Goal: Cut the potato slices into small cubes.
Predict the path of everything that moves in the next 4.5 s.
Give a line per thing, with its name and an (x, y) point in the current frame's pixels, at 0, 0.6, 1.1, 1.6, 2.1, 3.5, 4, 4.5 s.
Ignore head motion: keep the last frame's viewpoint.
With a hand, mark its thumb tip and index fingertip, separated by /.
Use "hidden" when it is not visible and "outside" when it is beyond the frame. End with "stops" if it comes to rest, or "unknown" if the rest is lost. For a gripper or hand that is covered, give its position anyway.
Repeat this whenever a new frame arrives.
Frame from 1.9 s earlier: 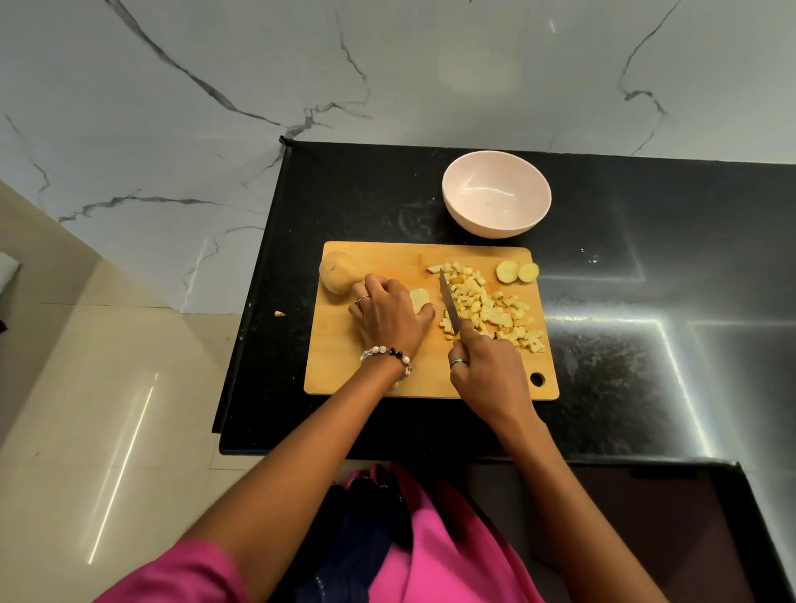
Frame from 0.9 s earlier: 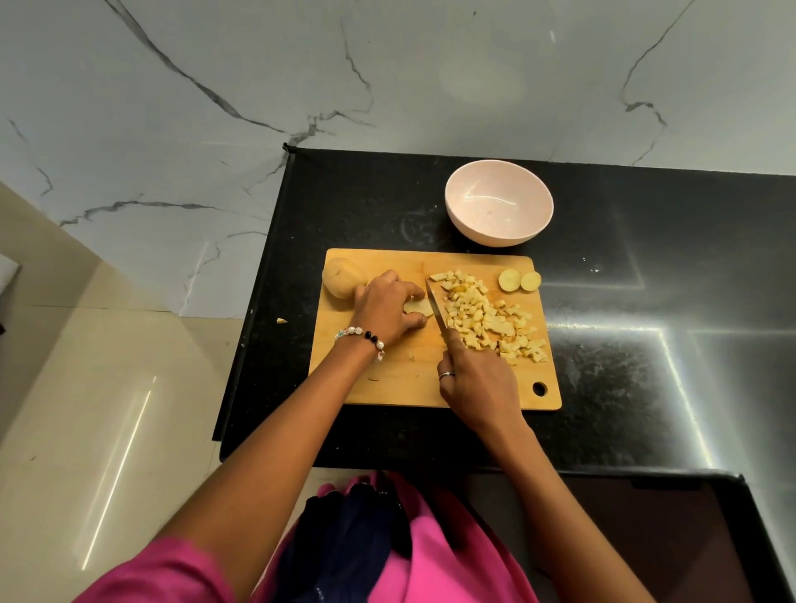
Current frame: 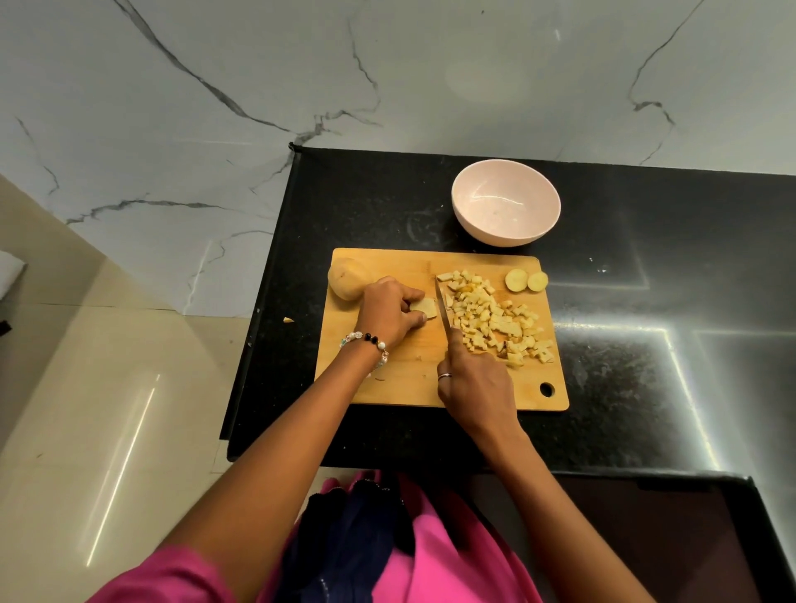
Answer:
knife with yellow handle: (445, 315) (437, 327) (430, 314) (428, 309) (435, 324) (445, 318) (424, 318) (422, 327)
left hand: (425, 314)/(418, 288) (426, 313)/(420, 290) (420, 313)/(415, 286) (419, 313)/(410, 267) (419, 314)/(410, 268) (416, 310)/(402, 266) (408, 308)/(396, 270) (409, 309)/(398, 269)
right hand: (446, 349)/(456, 310) (443, 372)/(449, 327) (434, 354)/(442, 313) (432, 347)/(439, 307) (442, 371)/(446, 326) (451, 354)/(459, 314) (428, 351)/(434, 315) (430, 374)/(433, 328)

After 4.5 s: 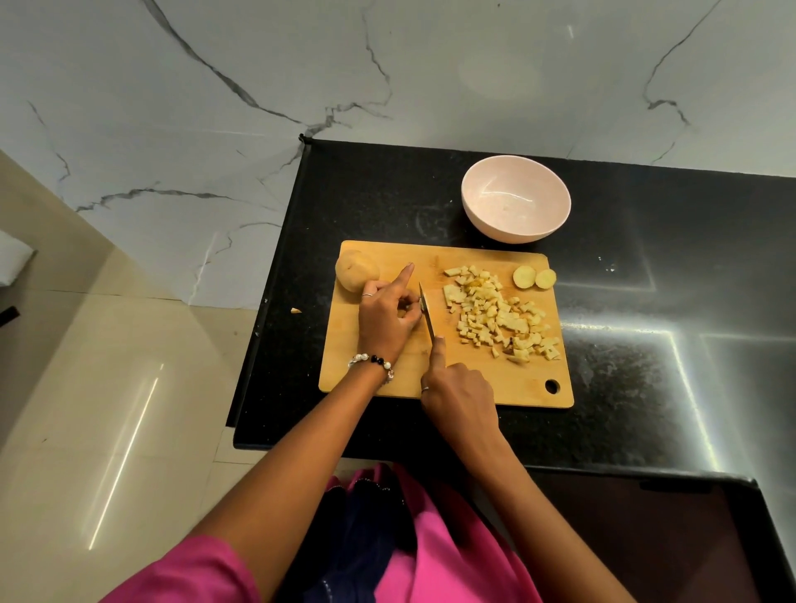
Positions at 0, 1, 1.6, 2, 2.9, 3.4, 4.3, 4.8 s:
knife with yellow handle: (429, 321) (442, 315) (491, 308) (513, 309) (561, 281) (562, 278) (434, 312) (430, 317)
round potato slice: (524, 277) (524, 277) (524, 277) (524, 277) (530, 272) (517, 261) (418, 299) (416, 300)
left hand: (416, 303)/(406, 263) (373, 310)/(386, 278) (386, 315)/(395, 281) (439, 326)/(495, 292) (536, 285)/(521, 265) (535, 267)/(502, 252) (423, 309)/(409, 279) (421, 306)/(410, 282)
right hand: (436, 368)/(441, 322) (448, 348)/(458, 312) (501, 351)/(507, 313) (562, 361)/(539, 322) (570, 314)/(560, 305) (572, 306)/(556, 311) (437, 367)/(449, 337) (437, 393)/(446, 348)

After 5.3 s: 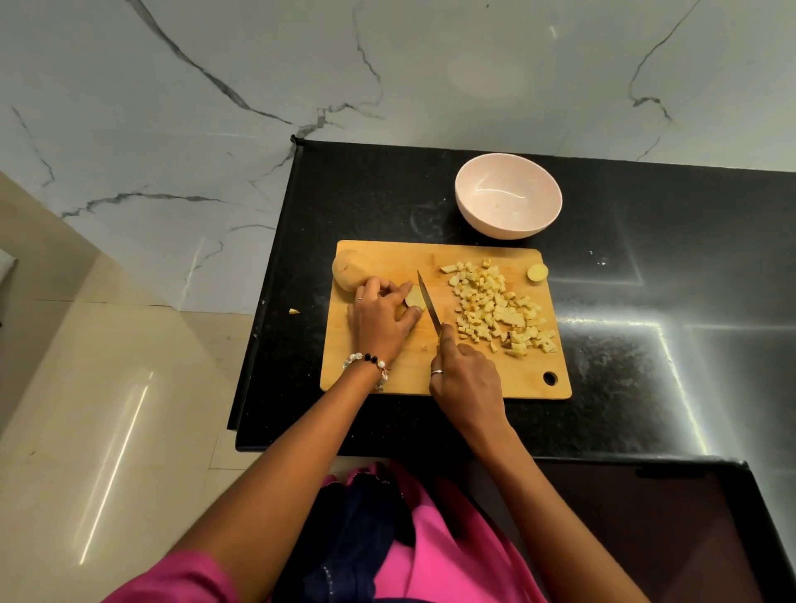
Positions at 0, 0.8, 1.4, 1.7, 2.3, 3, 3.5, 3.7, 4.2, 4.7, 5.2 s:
knife with yellow handle: (432, 308) (429, 319) (420, 298) (430, 336) (415, 302) (420, 309) (421, 325) (426, 337) (459, 305) (452, 311) (430, 301)
left hand: (418, 304)/(407, 280) (417, 304)/(406, 278) (414, 302)/(405, 281) (413, 303)/(405, 282) (411, 304)/(401, 285) (407, 303)/(399, 287) (409, 296)/(399, 288) (409, 299)/(400, 287) (434, 293)/(401, 284) (422, 309)/(415, 272) (423, 305)/(411, 279)
right hand: (439, 346)/(448, 310) (436, 367)/(444, 327) (431, 340)/(435, 299) (445, 391)/(448, 346) (430, 339)/(432, 298) (430, 349)/(434, 308) (432, 375)/(434, 326) (438, 374)/(441, 332) (470, 346)/(470, 314) (459, 344)/(464, 311) (440, 338)/(445, 300)

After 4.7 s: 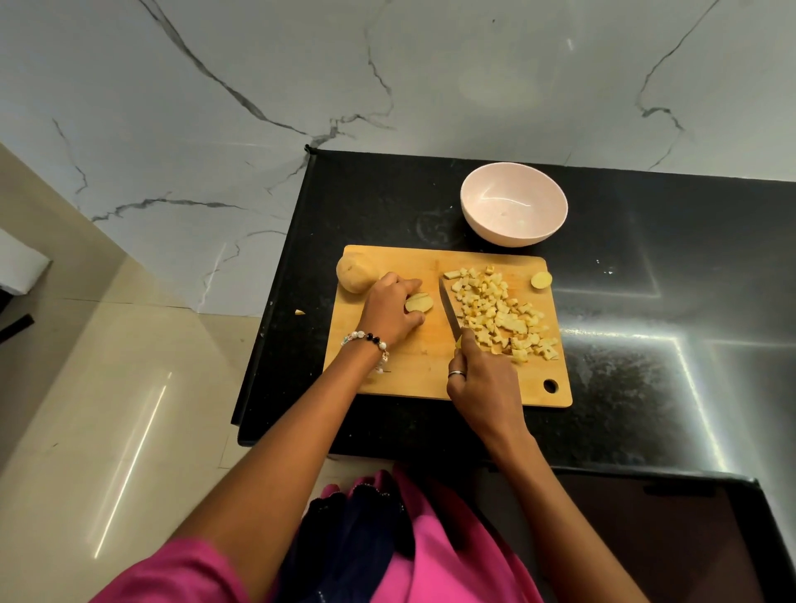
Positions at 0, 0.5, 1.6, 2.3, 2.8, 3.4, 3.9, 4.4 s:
knife with yellow handle: (451, 315) (431, 305) (424, 303) (429, 312) (422, 313) (437, 314) (414, 304) (428, 319)
left hand: (424, 313)/(418, 277) (425, 309)/(414, 284) (421, 307)/(414, 285) (416, 307)/(406, 286) (415, 306)/(405, 288) stops
right hand: (458, 348)/(464, 316) (440, 342)/(446, 304) (440, 345)/(440, 303) (438, 350)/(445, 313) (436, 358)/(438, 317) (441, 352)/(451, 316) (427, 348)/(430, 307) (433, 358)/(443, 323)

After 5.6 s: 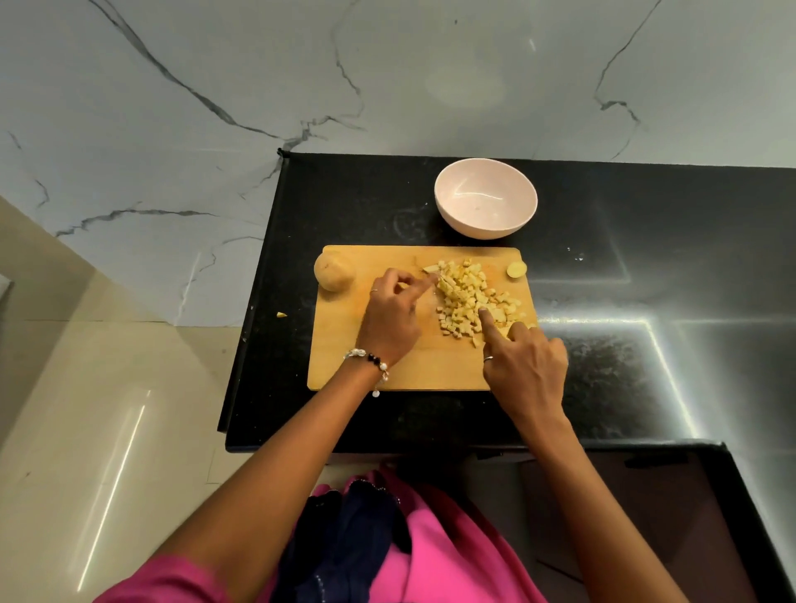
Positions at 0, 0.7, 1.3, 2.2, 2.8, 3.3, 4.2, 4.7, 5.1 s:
knife with yellow handle: (471, 296) (509, 302) (557, 271) (453, 287) (410, 310) (404, 308) (403, 320) (404, 315) (403, 330)
small round potato end slice: (516, 269) (516, 269) (471, 277) (401, 291) (392, 305) stops
left hand: (402, 302)/(433, 269) (434, 292)/(449, 272) (527, 271)/(516, 251) (407, 290)/(396, 280) (396, 302)/(384, 281) stops
right hand: (498, 355)/(488, 318) (534, 338)/(528, 308) (570, 297)/(555, 296) (471, 306)/(462, 299) (423, 350)/(427, 309) (415, 365)/(417, 322) (416, 372)/(416, 325) (417, 359)/(419, 313) (419, 395)/(418, 343)

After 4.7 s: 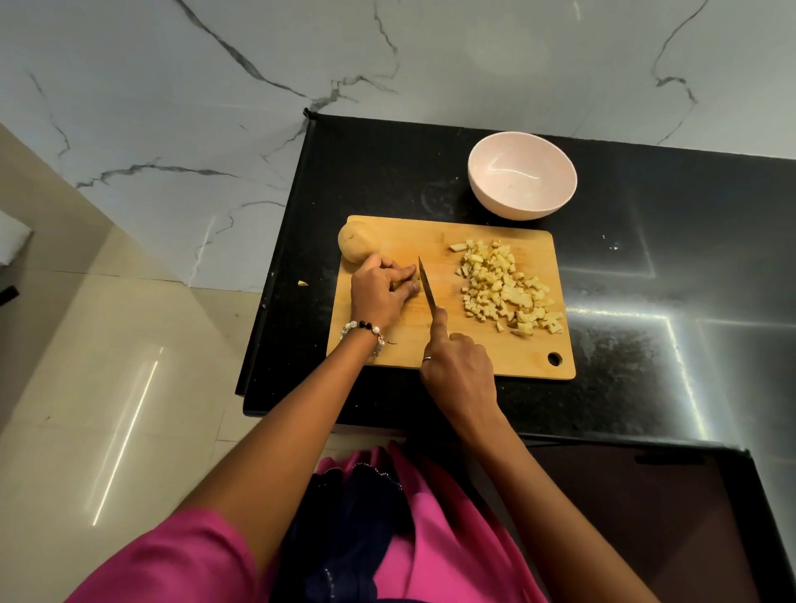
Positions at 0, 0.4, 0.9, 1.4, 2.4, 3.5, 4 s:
right hand: (440, 339)/(444, 292) (438, 375)/(441, 323) (434, 336)/(437, 289) (434, 360)/(440, 307) (427, 334)/(429, 288) (448, 329)/(453, 288) (436, 331)/(439, 285)

